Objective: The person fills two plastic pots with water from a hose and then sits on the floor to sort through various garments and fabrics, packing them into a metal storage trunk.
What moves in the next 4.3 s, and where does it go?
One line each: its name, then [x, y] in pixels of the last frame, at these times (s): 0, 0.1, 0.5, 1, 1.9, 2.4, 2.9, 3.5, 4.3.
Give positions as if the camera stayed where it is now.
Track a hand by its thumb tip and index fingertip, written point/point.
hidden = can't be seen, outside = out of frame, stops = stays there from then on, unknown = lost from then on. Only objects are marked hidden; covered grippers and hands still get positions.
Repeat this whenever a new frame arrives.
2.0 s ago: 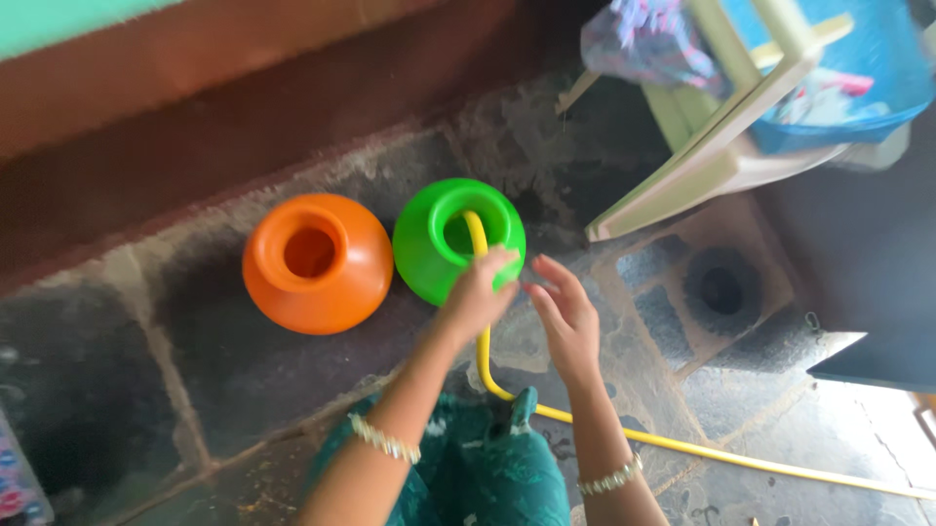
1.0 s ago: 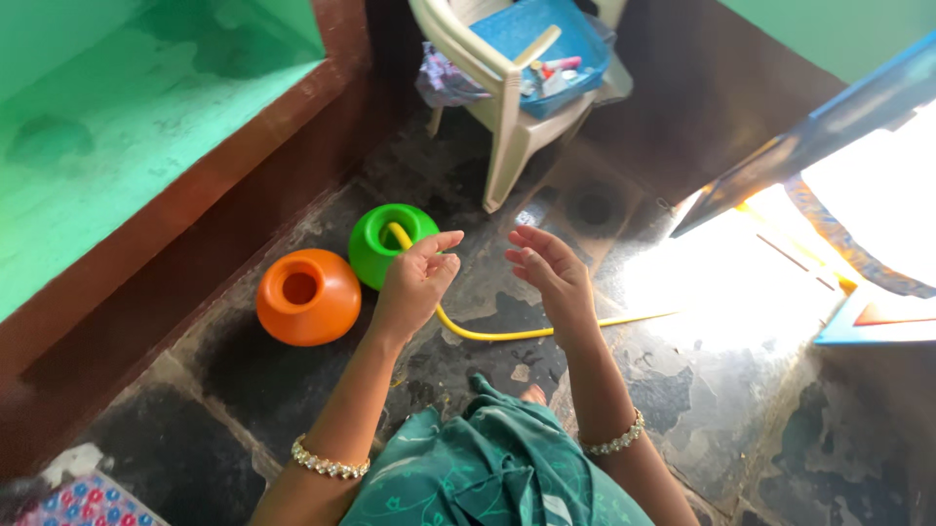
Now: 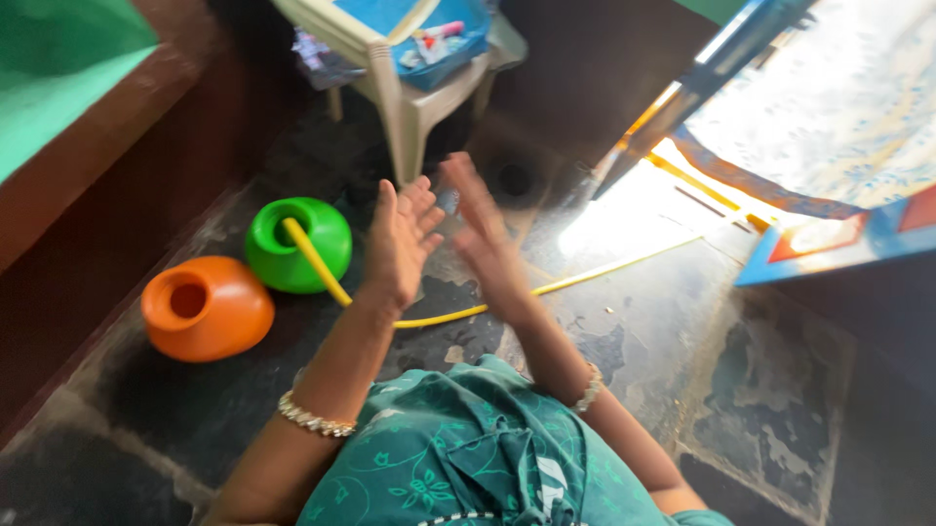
left hand: [386, 187]/[428, 176] [346, 199]/[404, 182] [58, 307]/[47, 274] outside [195, 407]/[213, 419] [91, 506]/[90, 497] outside outside unknown
right hand: [456, 237]/[460, 169] [364, 289]/[337, 226] [346, 259]/[351, 252] [306, 325]/[298, 282] [313, 285]/[335, 296] [233, 342]/[230, 326] outside unknown

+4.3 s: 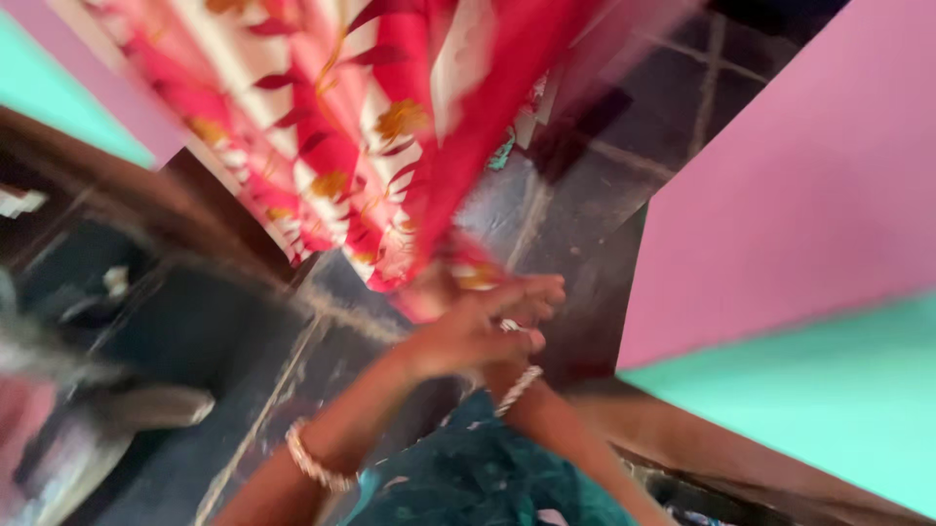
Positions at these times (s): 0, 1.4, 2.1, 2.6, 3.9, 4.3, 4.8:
red floral curtain: [351, 117] hidden hidden outside hidden hidden hidden
plastic packet with colourful dotted card: hidden [541, 71] [541, 71] [541, 71] [547, 106] [494, 61] [468, 60]
left hand: [515, 310]/[523, 262] outside outside outside [549, 53]/[568, 48] [547, 57]/[561, 56] [535, 57]/[553, 64]
right hand: [423, 264]/[460, 225] outside outside outside [539, 106]/[535, 118] [473, 75]/[474, 82] [494, 119]/[499, 125]

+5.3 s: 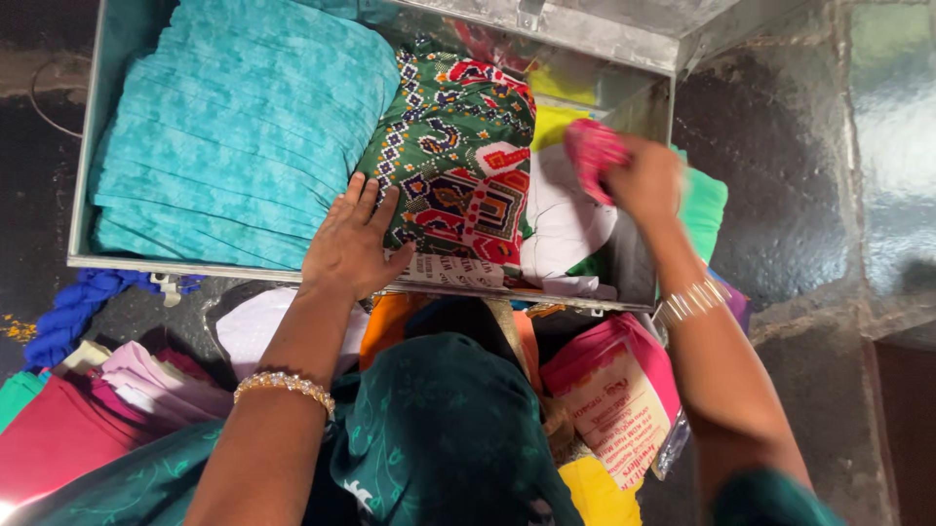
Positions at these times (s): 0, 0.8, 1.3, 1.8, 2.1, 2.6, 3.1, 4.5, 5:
pink zigzag cloth: [595, 155] [638, 412] [638, 412] [638, 412] [638, 412] [638, 412] hidden hidden hidden
white and green cloth bundle: [567, 219] [560, 210] [626, 189] [738, 428] [648, 430] stops
small white cloth: hidden hidden [538, 252] [538, 252] [548, 198] [660, 315] [607, 345] stops
dark red cloth with small motifs: hidden hidden [561, 279] [561, 279] [561, 279] [561, 279] [533, 273] [638, 392] [638, 392]
green patterned fabric: [461, 153] [461, 153] [461, 153] [461, 153] [461, 153] [461, 153] [461, 153] [453, 149] [456, 131]
left hand: [415, 247]/[392, 186] [403, 248]/[393, 187] [404, 248]/[397, 192] [399, 244]/[394, 189] [398, 243]/[393, 190] [396, 249]/[392, 195] [391, 245]/[387, 192] [393, 245]/[390, 194] [403, 247]/[386, 189]
right hand: [615, 165]/[610, 136] [577, 251]/[548, 215] [668, 185]/[665, 143] [746, 403]/[765, 366] [549, 213]/[553, 170] [656, 329]/[667, 294] [547, 283]/[525, 250] [491, 247]/[500, 224] [404, 178]/[432, 139]

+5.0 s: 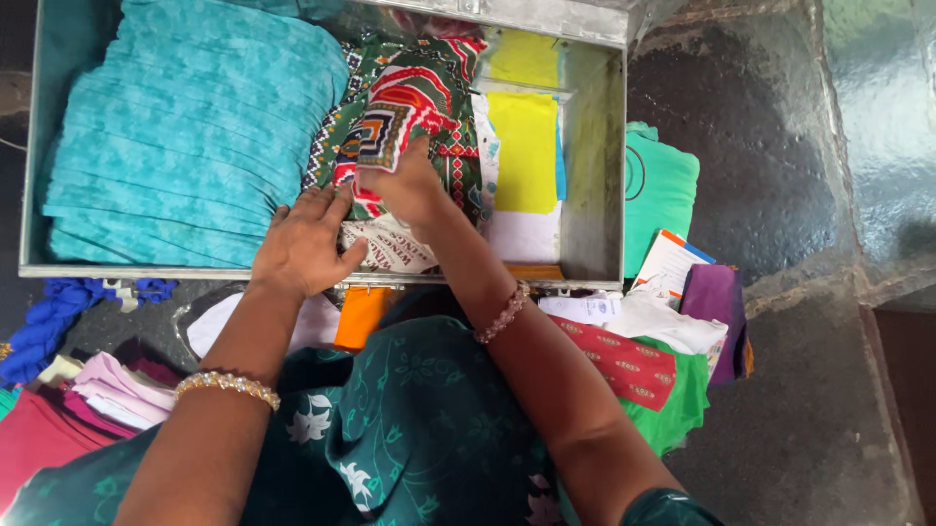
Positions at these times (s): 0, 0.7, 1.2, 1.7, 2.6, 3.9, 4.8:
white printed paper sheet: [389, 245] [379, 220] [485, 153] [381, 231] [363, 251] [303, 139] [324, 73]
turquoise folded garment: [193, 134] [193, 134] [193, 134] [193, 134] [199, 121] [173, 92] [147, 137]
left hand: [364, 243]/[345, 187] [351, 217]/[339, 205] [320, 210]/[297, 161] [365, 223]/[339, 235] [377, 233]/[374, 241] [368, 229]/[337, 182] [363, 241]/[351, 214]
right hand: [361, 174]/[387, 135] [438, 220]/[451, 191] [567, 154]/[571, 127] [456, 215]/[461, 167] [293, 203]/[218, 205] [280, 92]/[259, 60] [366, 111]/[362, 86]

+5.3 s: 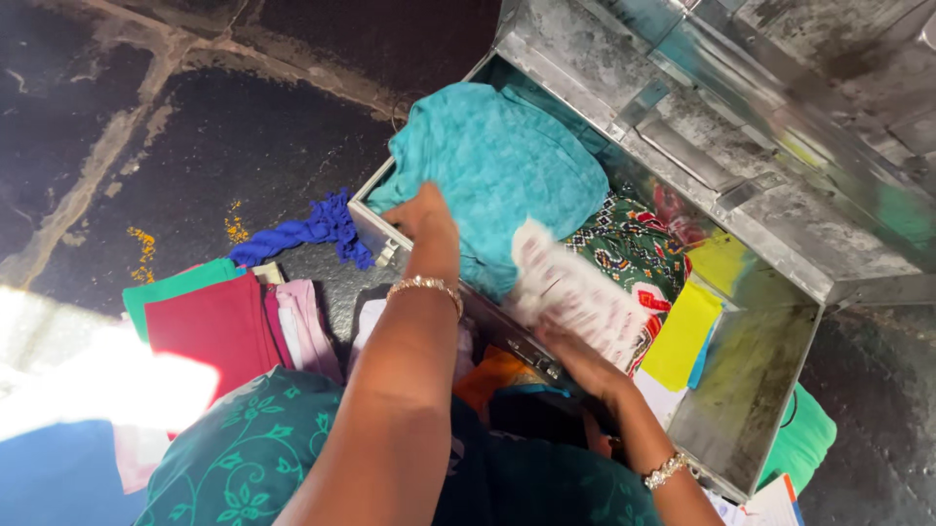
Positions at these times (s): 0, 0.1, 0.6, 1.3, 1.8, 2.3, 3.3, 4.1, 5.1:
white printed paper sheet: [575, 297] [572, 309] [584, 311] [601, 324] [601, 324] [601, 324] hidden hidden hidden
turquoise folded garment: [494, 175] [490, 173] [491, 180] [525, 183] [525, 183] [525, 183] hidden hidden hidden
left hand: [433, 186]/[383, 221] [420, 199]/[413, 204] [485, 271]/[477, 174] [517, 325]/[510, 310] outside unknown
right hand: [538, 333]/[530, 319] [545, 322]/[526, 340] [510, 357]/[524, 331] [512, 349]/[531, 314] outside unknown

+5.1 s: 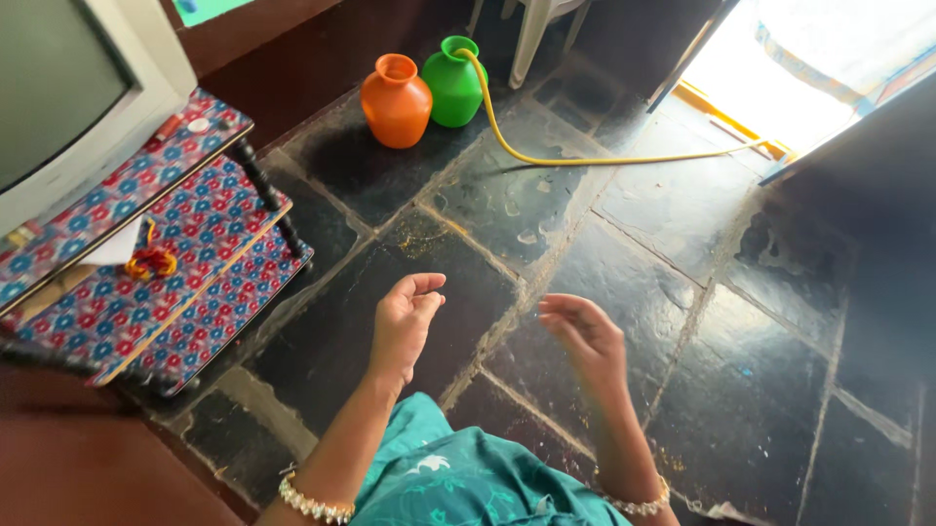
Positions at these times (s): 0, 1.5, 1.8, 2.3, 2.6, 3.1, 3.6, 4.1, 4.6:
yellow hose: [526, 159] [526, 159] [526, 159] [526, 159] [493, 146] [456, 130] [442, 160] [434, 158] [429, 165]
left hand: [436, 297]/[442, 281] outside [428, 30]/[418, 27] [419, 87]/[410, 74] [427, 79]/[414, 60] [460, 55]/[448, 52] [455, 61]/[449, 53] stops
right hand: [558, 317]/[557, 299] outside [480, 18]/[478, 20] [465, 61]/[473, 44] [468, 73]/[475, 67] [455, 72]/[462, 65] [457, 80]/[458, 82] [449, 66]/[450, 45] [444, 61]/[445, 54]

